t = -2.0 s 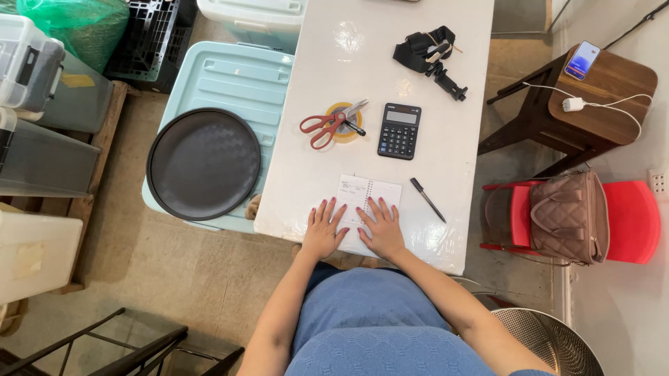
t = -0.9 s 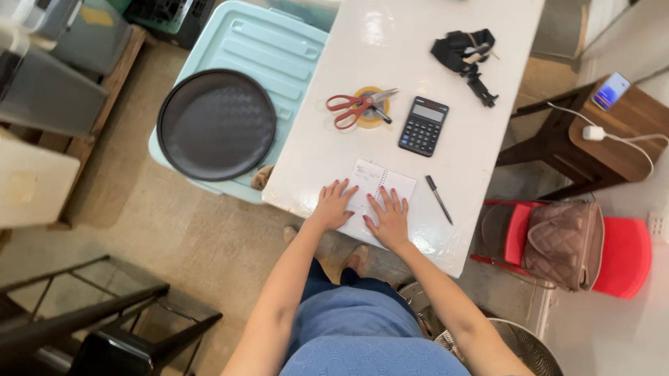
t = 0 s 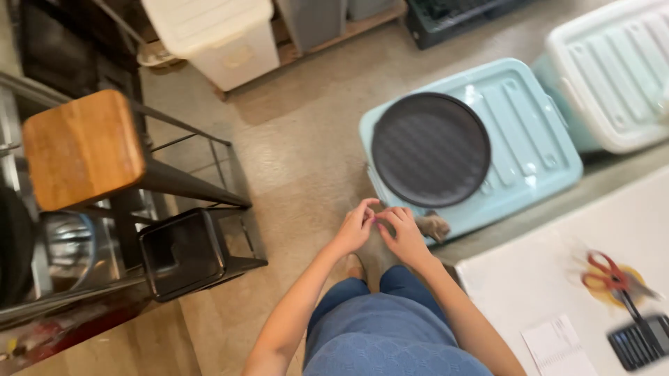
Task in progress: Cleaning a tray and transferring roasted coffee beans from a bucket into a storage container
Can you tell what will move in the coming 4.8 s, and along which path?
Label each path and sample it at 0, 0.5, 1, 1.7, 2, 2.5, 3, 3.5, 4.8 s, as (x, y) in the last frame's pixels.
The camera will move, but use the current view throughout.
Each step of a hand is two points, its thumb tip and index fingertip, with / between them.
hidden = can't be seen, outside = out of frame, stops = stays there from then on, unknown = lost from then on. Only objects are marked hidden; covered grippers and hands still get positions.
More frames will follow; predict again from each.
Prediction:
clear bucket of roasted coffee beans: hidden outside outside outside outside outside outside (382, 62) (496, 215)
clear round bucket lid: hidden outside outside outside outside outside outside (378, 79) (507, 309)
left hand: (372, 219)/(380, 202) (288, 169)/(290, 160) (274, 95)/(275, 92) outside outside outside outside (348, 28)/(361, 23) (462, 179)/(477, 169)
right hand: (379, 226)/(375, 218) (315, 171)/(313, 169) (275, 85)/(274, 83) outside outside outside outside (350, 96)/(352, 106) (454, 323)/(452, 324)

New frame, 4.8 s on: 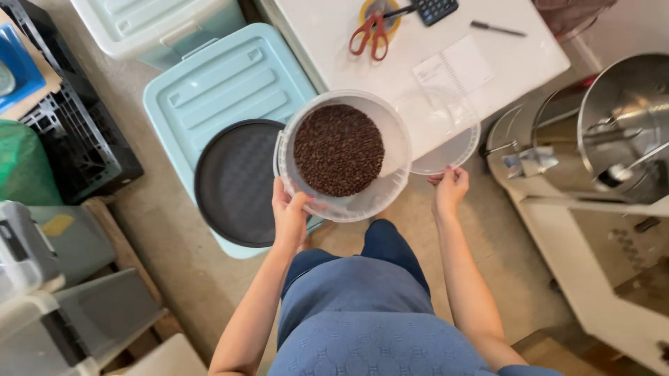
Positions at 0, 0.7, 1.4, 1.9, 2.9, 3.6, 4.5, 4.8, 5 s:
round black tray: (246, 183) (246, 183) (246, 183) (270, 188) (217, 184) (237, 187) (217, 171) (209, 169) (210, 171)
brown cleaning cloth: (339, 177) (339, 177) (339, 177) (351, 177) (243, 108) (218, 190) (287, 154) (270, 205) (287, 182)
clear bucket of roasted coffee beans: (343, 155) (393, 110) (418, 101) stops
clear round bucket lid: (436, 131) (464, 71) (463, 74) hidden hidden hidden hidden hidden hidden
left hand: (311, 199)/(298, 184) (371, 145)/(346, 139) (311, 191)/(312, 192) (258, 239)/(258, 252) (172, 246)/(172, 235) (202, 244)/(207, 240) (193, 266)/(184, 255) (186, 264)/(181, 255) (187, 268)/(183, 259)
right hand: (450, 167)/(450, 167) (486, 105)/(497, 107) (345, 213)/(340, 200) (353, 196)/(344, 182) (247, 139)/(238, 122) (225, 233)/(213, 226) (280, 165)/(284, 140) (264, 223)/(263, 196) (281, 190)/(288, 169)

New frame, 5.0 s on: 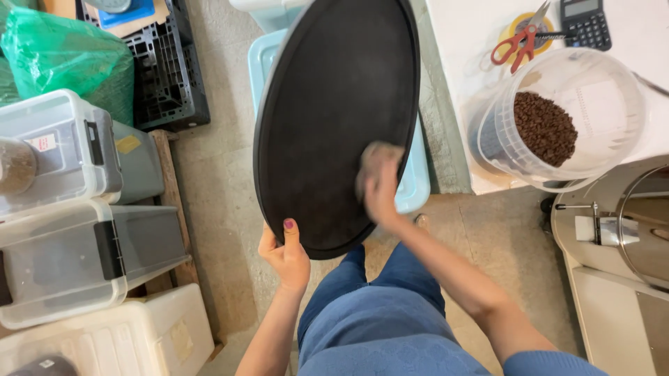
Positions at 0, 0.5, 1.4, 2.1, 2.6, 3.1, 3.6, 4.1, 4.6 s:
round black tray: (337, 123) (365, 176) (369, 171) (360, 145) (328, 176) (332, 160) (301, 111) (328, 136) (293, 127)
brown cleaning cloth: (376, 165) (403, 91) (326, 153) (306, 166) (385, 86) (417, 65) (326, 210) (373, 110) (392, 176)
left hand: (289, 212)/(288, 201) (313, 235)/(317, 229) (303, 210)/(304, 199) (310, 194)/(313, 178) (282, 216)/(271, 190) (269, 237)/(264, 233) (284, 187)/(261, 171) (294, 201)/(281, 190) (244, 185)/(231, 182)
right hand: (368, 171)/(382, 151) (397, 100)/(407, 79) (304, 208)/(299, 201) (308, 189)/(305, 194) (374, 92)/(384, 76) (413, 58)/(427, 45) (328, 218)/(324, 198) (370, 114)/(384, 105) (392, 178)/(395, 167)

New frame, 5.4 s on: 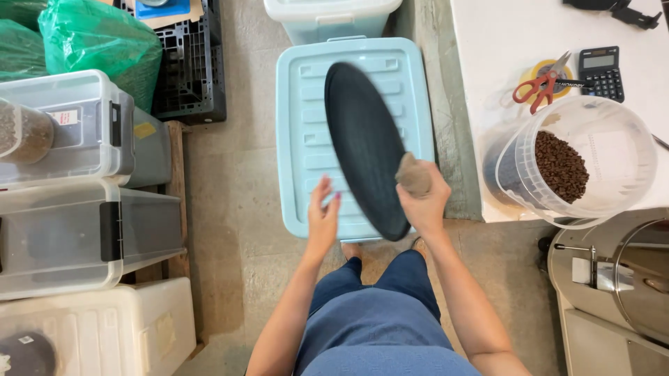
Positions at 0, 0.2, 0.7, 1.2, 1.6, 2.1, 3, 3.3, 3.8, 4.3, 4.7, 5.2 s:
round black tray: (367, 150) (354, 160) (350, 182) (340, 190) (340, 190) (343, 172) (360, 155) (363, 142) (345, 128) (367, 172) (350, 176) (332, 145)
brown cleaning cloth: (414, 175) (382, 202) (347, 226) (330, 226) (335, 217) (400, 147) (416, 142) (353, 189) (412, 149) (341, 156) (376, 144) (356, 215)
left hand: (338, 194)/(324, 177) (369, 181)/(358, 168) (333, 207)/(324, 191) (310, 197)/(303, 190) (306, 187)/(309, 193) (296, 199)/(304, 207) (302, 183)/(315, 176) (312, 173)/(320, 173) (280, 194)/(289, 181) (305, 198)/(318, 180) (326, 200)/(312, 204) (284, 162)/(284, 173)
right hand: (401, 184)/(412, 166) (384, 213)/(381, 189) (342, 241)/(342, 217) (329, 249)/(328, 217) (328, 241)/(329, 210) (398, 146)/(392, 132) (410, 148)/(425, 133) (340, 229)/(348, 185) (412, 146)/(418, 137) (313, 216)/(311, 172) (366, 157)/(377, 132) (347, 250)/(337, 232)

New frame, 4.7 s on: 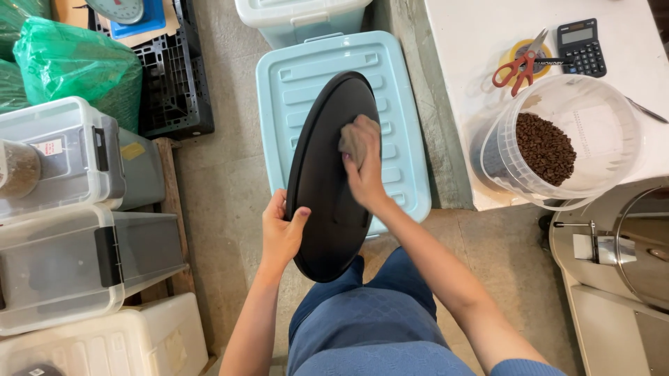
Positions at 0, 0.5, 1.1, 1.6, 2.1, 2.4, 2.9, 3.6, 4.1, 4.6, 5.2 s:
round black tray: (330, 178) (312, 148) (303, 146) (351, 168) (353, 169) (355, 175) (353, 182) (358, 182) stops
brown cleaning cloth: (353, 142) (343, 215) (402, 214) (423, 238) (437, 239) (440, 237) (433, 230) (432, 231) (373, 262) (344, 278) (366, 272)
left hand: (308, 204)/(295, 209) (264, 170)/(265, 181) (283, 181)/(266, 177) (369, 212)/(373, 210) (378, 211)/(380, 210) (374, 227)/(379, 220) (371, 236)/(373, 231) (419, 227)/(409, 228) (376, 256)/(369, 261) (345, 271)/(325, 274) (362, 265)/(347, 258)
right hand: (345, 156)/(353, 130) (338, 251)/(325, 233) (403, 211)/(405, 201) (428, 231)/(432, 225) (440, 232)/(447, 223) (440, 232)/(442, 222) (433, 230)/(428, 218) (436, 238)/(433, 218) (386, 281)/(358, 259) (354, 282)/(331, 263) (383, 278)/(353, 250)

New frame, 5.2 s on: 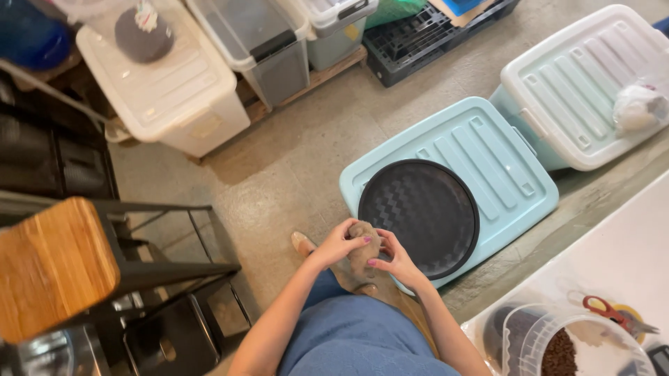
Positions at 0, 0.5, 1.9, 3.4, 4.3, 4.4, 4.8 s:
brown cleaning cloth: (363, 247) (346, 227) (217, 168) (222, 192) (236, 196) (236, 192) (226, 146)
left hand: (371, 239)/(367, 226) (342, 215)/(329, 214) (222, 163)/(210, 170) (223, 190)/(207, 190) (233, 195)/(227, 199) (234, 191)/(227, 195) (229, 151)/(220, 154)
right hand: (366, 262)/(374, 229) (354, 229)/(359, 211) (237, 160)/(229, 155) (227, 80)/(189, 121) (247, 99)/(214, 136) (245, 100)/(215, 136) (230, 129)/(225, 125)

